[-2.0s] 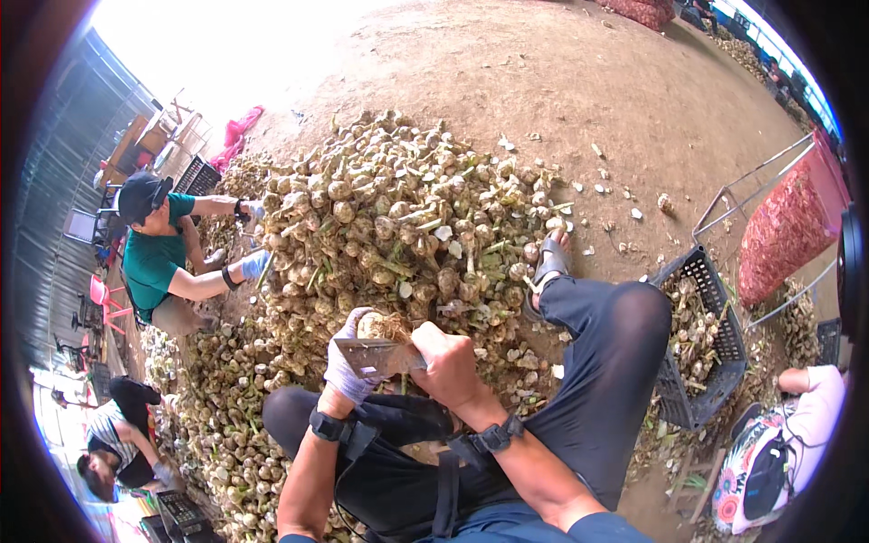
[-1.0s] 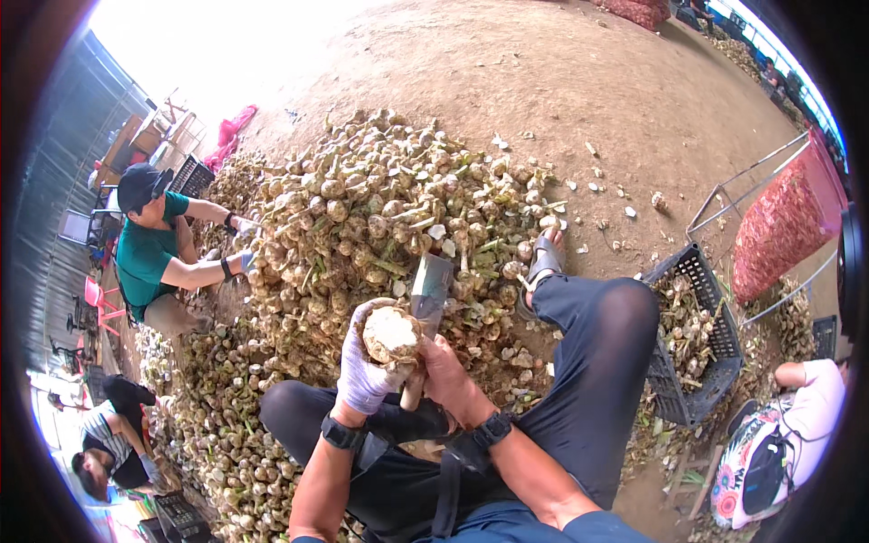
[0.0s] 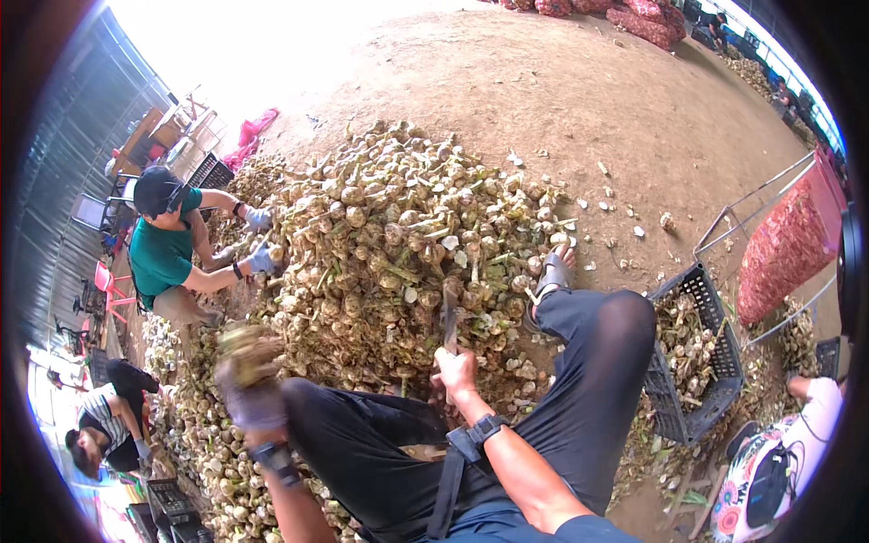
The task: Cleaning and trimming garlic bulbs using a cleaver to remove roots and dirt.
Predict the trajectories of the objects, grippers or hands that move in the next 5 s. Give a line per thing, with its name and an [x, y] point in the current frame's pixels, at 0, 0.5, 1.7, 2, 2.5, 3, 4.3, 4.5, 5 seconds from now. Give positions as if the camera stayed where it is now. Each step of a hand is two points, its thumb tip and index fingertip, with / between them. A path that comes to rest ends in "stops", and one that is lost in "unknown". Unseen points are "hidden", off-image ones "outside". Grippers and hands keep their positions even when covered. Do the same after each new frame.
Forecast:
steel cleaver: [449, 323] [477, 314] [482, 309] [475, 307] [405, 325] [403, 347] [461, 295] [438, 311] [462, 308]
garlic bulb with stalk: hidden hidden hidden [387, 264] [390, 308] [405, 318] [343, 316] [363, 320] [160, 422]
left hand: [233, 366]/[241, 343] [310, 283]/[305, 278] [401, 270]/[370, 267] [399, 270]/[376, 259] [409, 335]/[391, 292] [419, 342]/[404, 299] [365, 325]/[354, 297] [370, 327]/[369, 299] [167, 410]/[170, 390]
right hand: [439, 348]/[438, 357] [452, 335]/[449, 345] [458, 325]/[454, 336] [452, 323]/[447, 335] [429, 327]/[437, 326] [431, 351]/[436, 333] [430, 321]/[428, 330] [423, 329]/[428, 339] [444, 334]/[443, 343]

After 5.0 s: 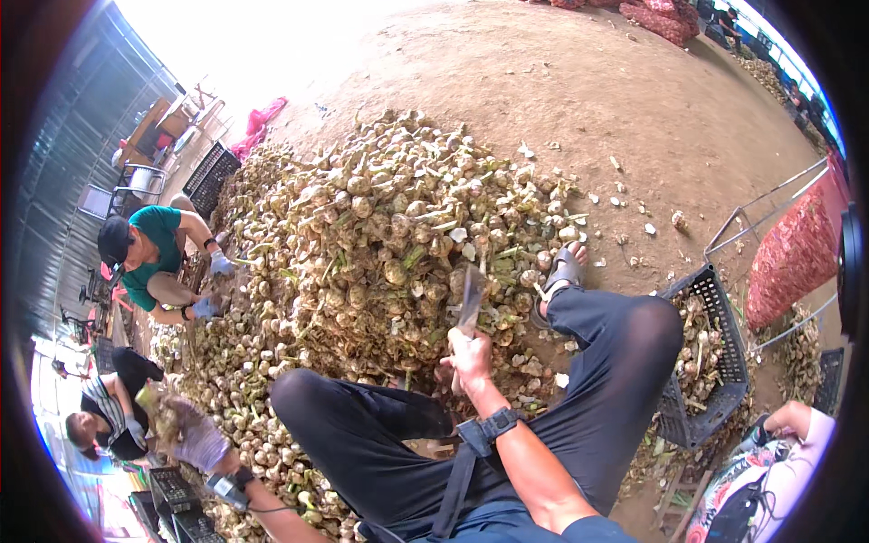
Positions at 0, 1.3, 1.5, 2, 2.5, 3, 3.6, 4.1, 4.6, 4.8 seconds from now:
steel cleaver: [471, 303] [471, 276] [467, 275] [411, 324] [407, 345] [499, 290] [476, 280] [423, 306] [467, 308] [475, 309]
garlic bulb with stalk: hidden [358, 292] [414, 324] [387, 313] [401, 317] [422, 326] [390, 318] [378, 327] [181, 394] hidden
left hand: [170, 400]/[173, 380] [357, 316]/[372, 267] [419, 354]/[412, 283] [412, 343]/[386, 288] [423, 347]/[402, 300] [441, 359]/[418, 304] [404, 332]/[396, 286] [391, 334]/[393, 314] [176, 398]/[183, 370] [205, 386]/[210, 374]
right hand: [451, 329]/[450, 338] [442, 305]/[437, 311] [443, 308]/[428, 312] [431, 336]/[443, 327] [423, 339]/[438, 334] [476, 319]/[475, 327] [441, 312]/[439, 314] [438, 321]/[441, 327] [457, 335]/[457, 342] [455, 335]/[456, 343]

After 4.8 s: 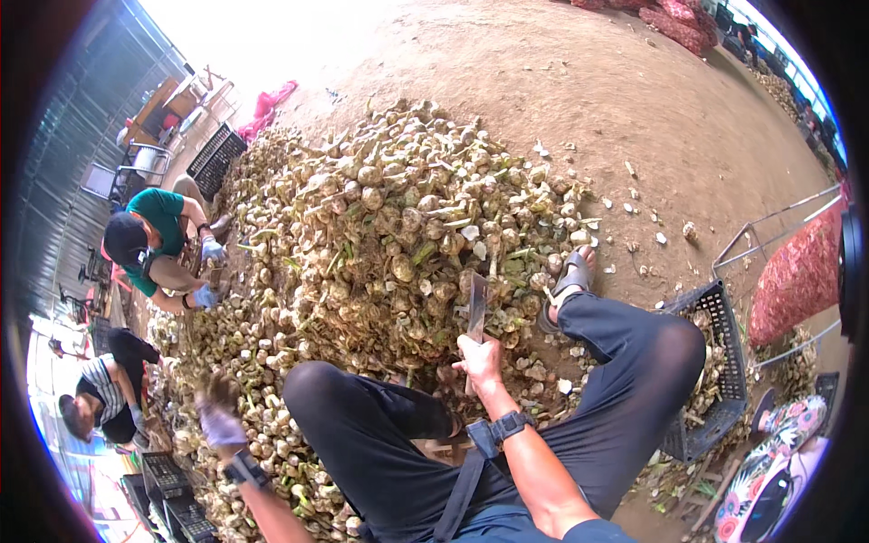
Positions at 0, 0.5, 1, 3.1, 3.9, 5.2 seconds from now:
steel cleaver: [477, 311] [473, 314] [483, 299] [457, 295] [432, 318] [493, 309]
garlic bulb with stalk: [403, 269] [392, 266] [381, 263] [410, 330] [380, 321] hidden
left hand: [196, 385]/[201, 371] [382, 289]/[412, 269] [379, 271]/[375, 271] [433, 367]/[400, 294] [396, 332]/[376, 294] [329, 307]/[341, 284]
right hand: [456, 336]/[456, 345] [456, 339]/[456, 350] [457, 322]/[455, 334] [435, 327]/[432, 324] [435, 329]/[444, 335] [472, 330]/[470, 341]

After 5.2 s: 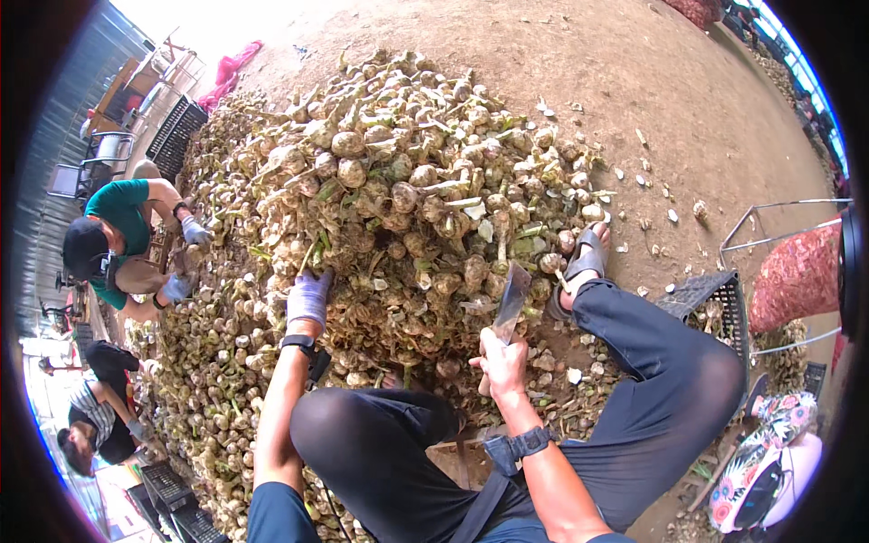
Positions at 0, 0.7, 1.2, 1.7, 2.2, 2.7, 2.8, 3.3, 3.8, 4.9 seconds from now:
steel cleaver: [509, 304] [487, 300] [393, 402] [406, 386] [474, 313] [513, 310] [466, 332] [456, 312] [487, 306] [488, 298]
garlic bulb with stalk: hidden [263, 318] [383, 355] [394, 353] [420, 364] [381, 352] [386, 357] [296, 356] hidden hidden
left hand: [314, 299]/[326, 270] [277, 344]/[253, 282] [404, 404]/[377, 327] [419, 394]/[389, 329] [456, 397]/[418, 323] [406, 358]/[382, 325] [412, 365]/[390, 330] [305, 350]/[289, 327] [254, 375]/[232, 351] [266, 302]/[242, 254]
right hand: [486, 329]/[483, 341] [459, 332]/[454, 341] [439, 393]/[452, 380] [436, 374]/[447, 364] [442, 358]/[426, 353] [473, 354]/[471, 359] [460, 359]/[470, 365] [446, 344]/[448, 354] [466, 334]/[463, 345] [459, 331]/[458, 346]

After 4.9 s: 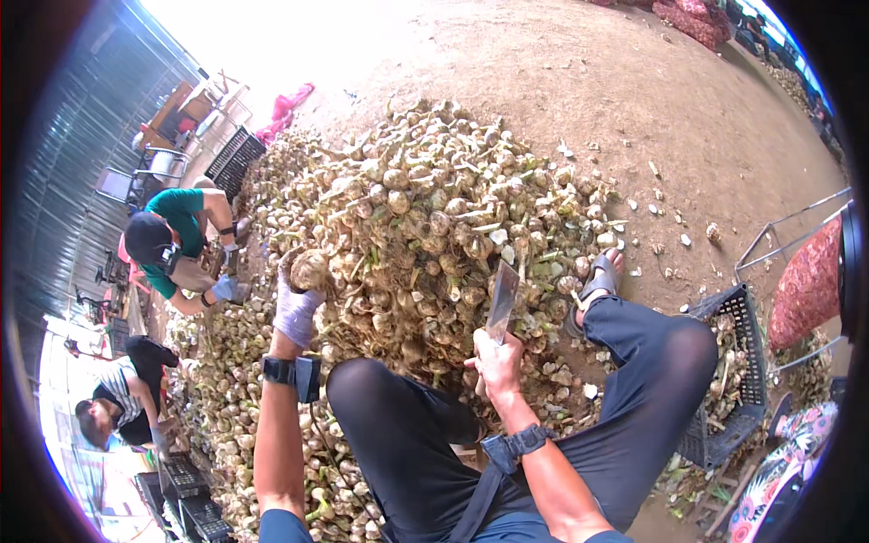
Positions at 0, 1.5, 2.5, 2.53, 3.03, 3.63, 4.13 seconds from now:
steel cleaver: [501, 303] [504, 302] [504, 291] [500, 294] [466, 336] [500, 319] [498, 317]
garlic bulb with stalk: [311, 270] [436, 354] [424, 324] [424, 324] [332, 315] hidden hidden
left hand: [321, 291]/[305, 254] [459, 389]/[447, 331] [432, 341]/[435, 314] [432, 342]/[434, 312] [336, 324]/[328, 300] [348, 356]/[343, 325] [387, 336]/[376, 313]
right hand: [476, 329]/[475, 343] [493, 336]/[492, 343] [483, 325]/[481, 328] [481, 328]/[480, 328] [473, 362]/[475, 368] [486, 344]/[485, 356] [482, 344]/[482, 351]

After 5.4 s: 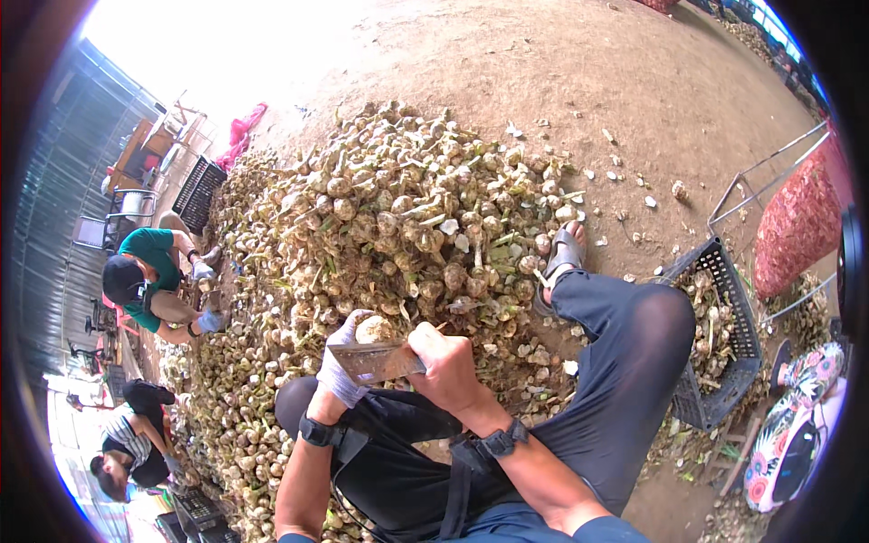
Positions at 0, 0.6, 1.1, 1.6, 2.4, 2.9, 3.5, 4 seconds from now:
steel cleaver: [377, 362] [438, 301] [394, 369] [457, 293] [418, 316] [448, 317] [465, 312] [461, 309]
garlic bulb with stalk: [376, 333] [377, 339] [390, 336] [399, 334] [364, 327] [208, 368] hidden hidden
left hand: [394, 363]/[374, 311] [406, 359]/[381, 314] [408, 355]/[391, 314] [425, 355]/[405, 308] [377, 336]/[364, 313] [199, 372]/[207, 356] [322, 349]/[303, 330] [326, 344]/[315, 337]
right hand: [401, 357]/[414, 350] [450, 320]/[455, 319] [415, 356]/[428, 345] [443, 324]/[444, 332] [416, 333]/[420, 340] [443, 344]/[444, 351] [454, 338]/[455, 348] [446, 333]/[448, 345]

